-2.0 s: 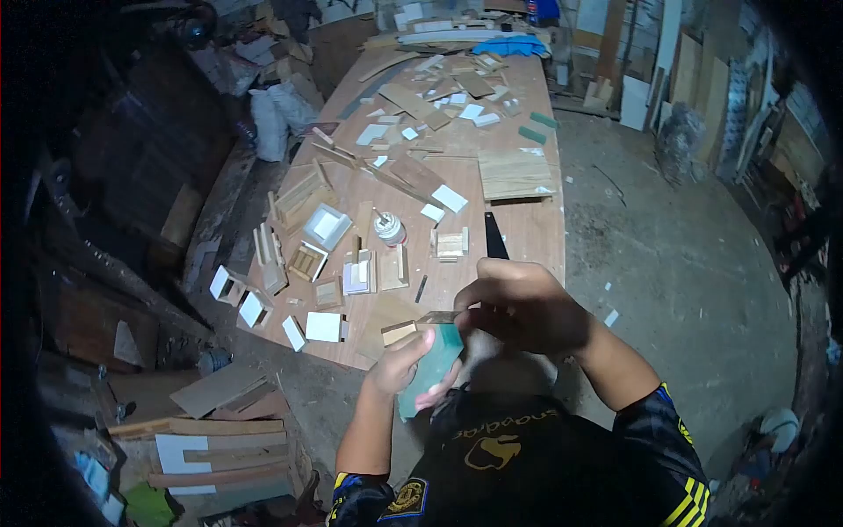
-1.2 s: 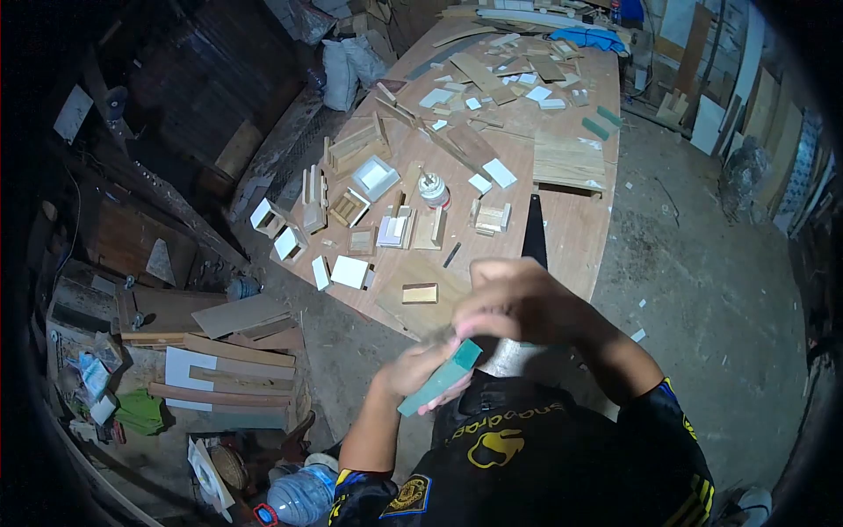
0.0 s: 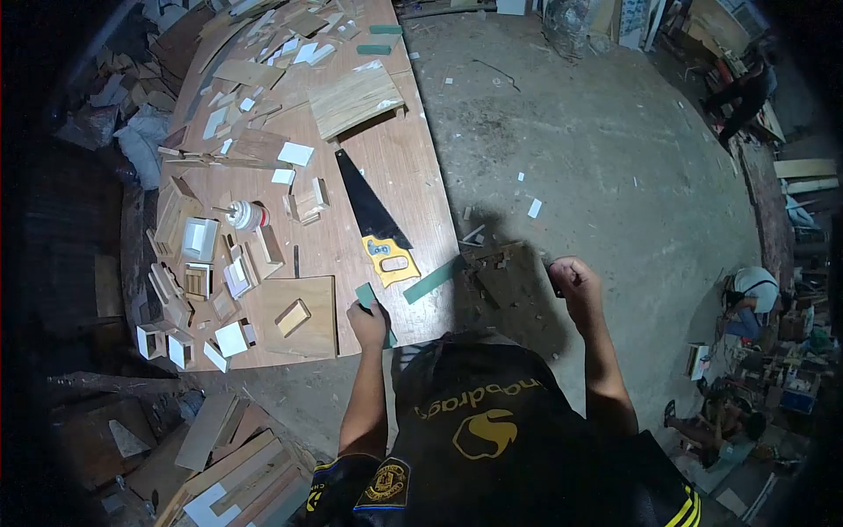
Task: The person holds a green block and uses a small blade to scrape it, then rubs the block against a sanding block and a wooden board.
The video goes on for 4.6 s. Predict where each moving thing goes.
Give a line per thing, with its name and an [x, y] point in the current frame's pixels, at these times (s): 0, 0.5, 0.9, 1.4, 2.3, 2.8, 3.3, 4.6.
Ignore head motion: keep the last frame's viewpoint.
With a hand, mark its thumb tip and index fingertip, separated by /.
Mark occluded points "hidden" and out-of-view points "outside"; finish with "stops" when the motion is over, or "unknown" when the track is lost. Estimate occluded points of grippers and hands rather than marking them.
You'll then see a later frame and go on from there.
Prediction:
green block: [433, 279] [446, 271] [456, 286] [383, 344] [351, 305] [374, 287] [345, 310] [323, 316]
small metal blade: [552, 275] [549, 288] [558, 297] [385, 309] [332, 278] [359, 299] [316, 295] [263, 286]
left hand: [372, 302]/[358, 300] [450, 284]/[435, 262] [465, 297]/[461, 278] [354, 363]/[377, 317] [322, 349]/[367, 287] [341, 300]/[381, 263] [288, 325]/[339, 286] [284, 346]/[316, 304]
right hand: [554, 267]/[551, 269] [552, 286]/[551, 285] [562, 295]/[560, 295] [407, 324]/[391, 300] [351, 299]/[348, 271] [360, 309]/[356, 284] [345, 317]/[332, 305] [281, 313]/[285, 301]

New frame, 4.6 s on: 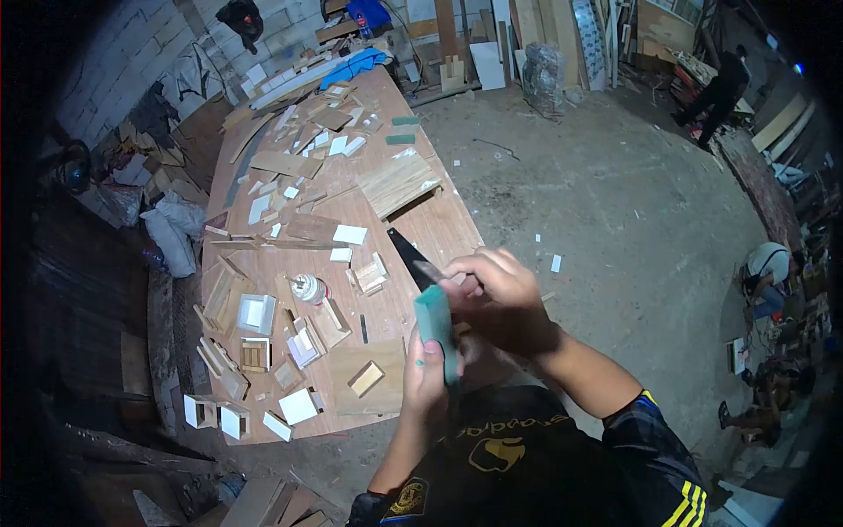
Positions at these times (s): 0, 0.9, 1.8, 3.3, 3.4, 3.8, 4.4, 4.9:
green block: [437, 332] [427, 343] [427, 332] [411, 453] [407, 462] [373, 461] [344, 409] [367, 406]
wooden sanding block: [365, 378] [365, 378] [365, 378] [365, 378] [362, 382] [332, 389] [328, 342] [374, 376]
left hand: [429, 338]/[441, 313] [434, 352]/[418, 323] [429, 348]/[410, 320] [380, 460]/[404, 431] [381, 472]/[402, 443] [355, 470]/[369, 449] [323, 418]/[358, 412] [355, 413]/[379, 416]
right hand: [445, 294]/[455, 279] [447, 308]/[444, 298] [452, 278]/[458, 271] [391, 375]/[377, 366] [375, 385]/[357, 373] [346, 402]/[321, 389] [335, 366]/[327, 334] [376, 407]/[365, 359]

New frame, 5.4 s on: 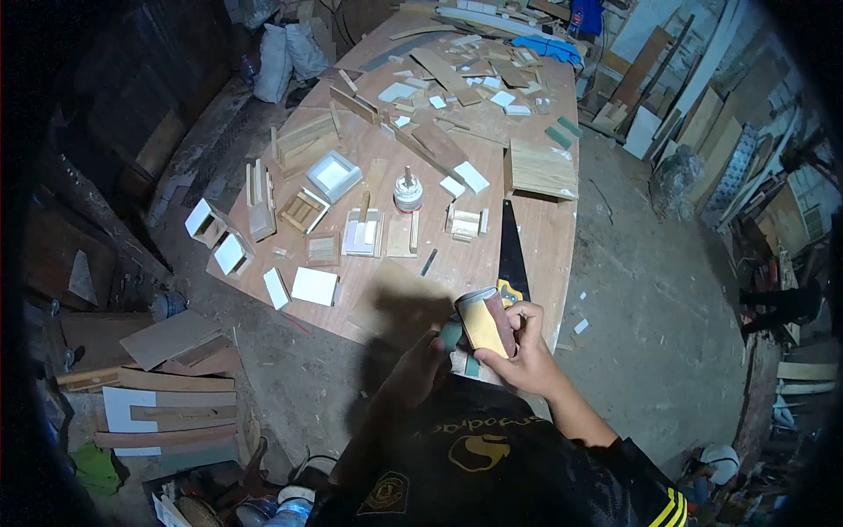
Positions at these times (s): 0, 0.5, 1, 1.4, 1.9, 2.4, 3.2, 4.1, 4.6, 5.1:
green block: [449, 337] [486, 352] [484, 381] [495, 394] [460, 400] [454, 415] [465, 412] [489, 394] [496, 403] [477, 393]
wooden sanding block: [486, 325] [517, 321] [506, 336] [520, 349] [525, 365] [508, 379] [513, 369] [540, 341] [534, 372] [540, 377]
left hand: [437, 338]/[448, 355] [487, 357]/[490, 363] [484, 391]/[489, 385] [495, 401]/[498, 392] [492, 383]/[460, 381] [479, 394]/[456, 395] [490, 396]/[471, 388] [497, 404]/[476, 382] [498, 400]/[494, 396] [475, 390]/[463, 396]
right hand: [478, 352]/[509, 308] [529, 334]/[509, 311] [524, 350]/[499, 316] [523, 377]/[512, 328] [525, 391]/[528, 336] [513, 396]/[506, 354] [508, 393]/[500, 330] [534, 370]/[543, 308] [540, 382]/[523, 343] [539, 392]/[519, 346]

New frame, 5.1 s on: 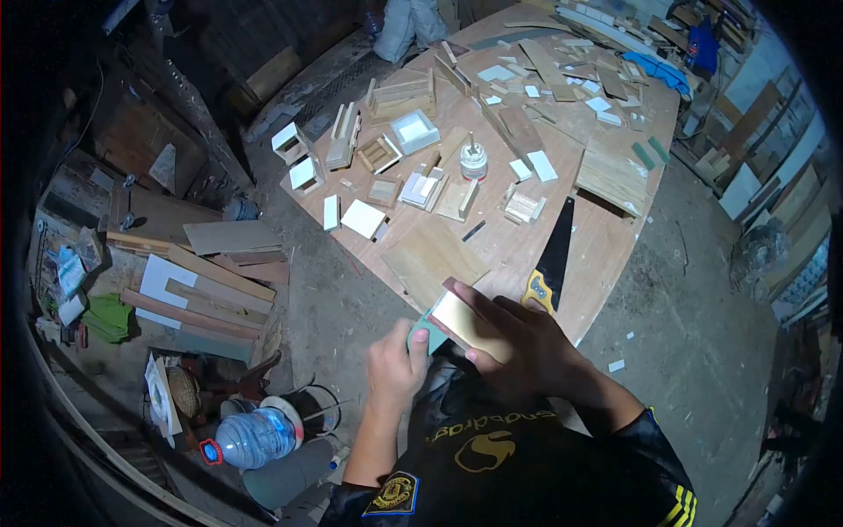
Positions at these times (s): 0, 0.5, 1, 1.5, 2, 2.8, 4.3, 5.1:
green block: [428, 335] [446, 330] [427, 334] [432, 333] [455, 344] [433, 321] [392, 219] [433, 194]
wooden sanding block: [469, 324] [461, 287] [491, 248] [464, 303] [463, 295] [475, 254] [466, 230] [453, 254]
left hand: [424, 328]/[416, 333] [433, 317]/[429, 330] [439, 340]/[423, 319] [425, 341]/[441, 324] [453, 350]/[454, 326] [423, 327]/[445, 320] [384, 180]/[418, 196] [401, 155]/[436, 165]
right hand: [474, 351]/[459, 281] [473, 324]/[462, 247] [490, 282]/[491, 202] [480, 333]/[450, 264] [480, 328]/[450, 258] [496, 291]/[479, 229] [446, 251]/[501, 204] [441, 265]/[476, 253]

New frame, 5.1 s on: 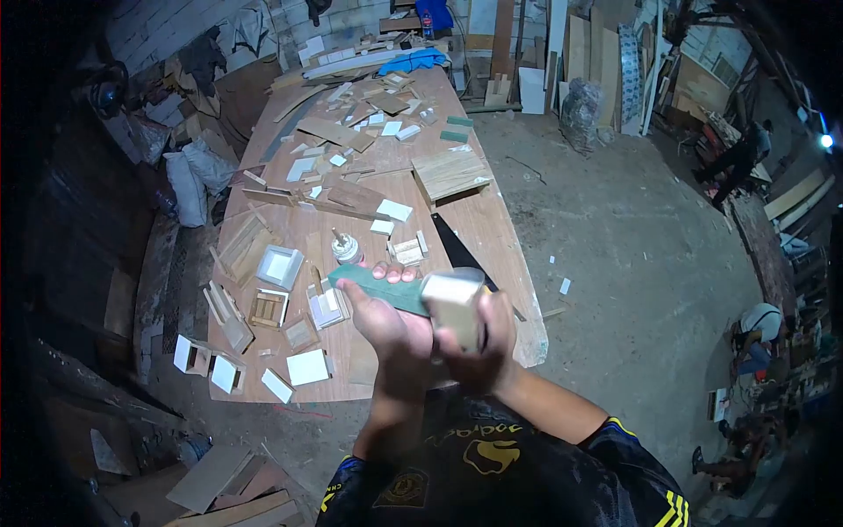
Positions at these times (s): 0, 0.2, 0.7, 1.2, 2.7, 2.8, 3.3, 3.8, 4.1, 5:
green block: [382, 290] [374, 293] [342, 290] [313, 312] [307, 302] [307, 305] [305, 306] [302, 324] [320, 313] [405, 340]
wooden sanding block: [454, 308] [453, 308] [444, 285] [397, 333] [424, 297] [415, 306] [389, 325] [386, 342] [489, 330] [558, 340]
left hand: [332, 282]/[366, 267] [329, 282]/[362, 270] [322, 274]/[352, 274] [313, 285]/[343, 279] [315, 285]/[346, 273] [316, 287]/[346, 280] [310, 292]/[345, 294] [273, 310]/[309, 295] [305, 297]/[317, 303] [474, 335]/[454, 326]
right hand: [447, 326]/[476, 291] [442, 325]/[475, 284] [434, 309]/[464, 257] [405, 352]/[399, 296] [419, 322]/[436, 257] [411, 332]/[426, 267] [392, 352]/[396, 287] [400, 374]/[373, 320] [487, 345]/[500, 308] [551, 351]/[568, 319]

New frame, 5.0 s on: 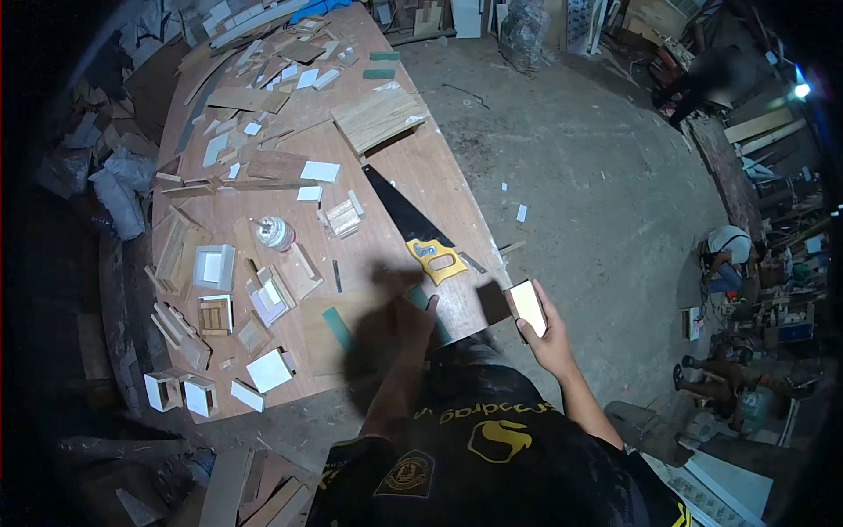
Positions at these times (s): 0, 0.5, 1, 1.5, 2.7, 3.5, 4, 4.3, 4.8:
green block: [428, 314] [499, 289] [634, 288] [698, 272] [697, 366] [727, 353] [703, 426] [666, 447] [588, 415]
wooden sanding block: [528, 308] [543, 277] [546, 273] [586, 273] [577, 291] [647, 282] [588, 330] [569, 327] [536, 322]
left hand: [431, 299]/[409, 292] [466, 299]/[459, 289] [520, 306]/[510, 295] [528, 289]/[517, 278] [520, 315]/[520, 299] [502, 285]/[488, 276] [477, 274]/[492, 305] [498, 293]/[491, 317] [509, 330]/[487, 319]
right hand: [522, 321]/[537, 282] [536, 296]/[547, 245] [549, 306]/[549, 238] [572, 296]/[598, 220] [555, 321]/[594, 250] [622, 314]/[668, 245] [571, 361]/[619, 284] [552, 364]/[600, 284] [525, 358]/[559, 281]

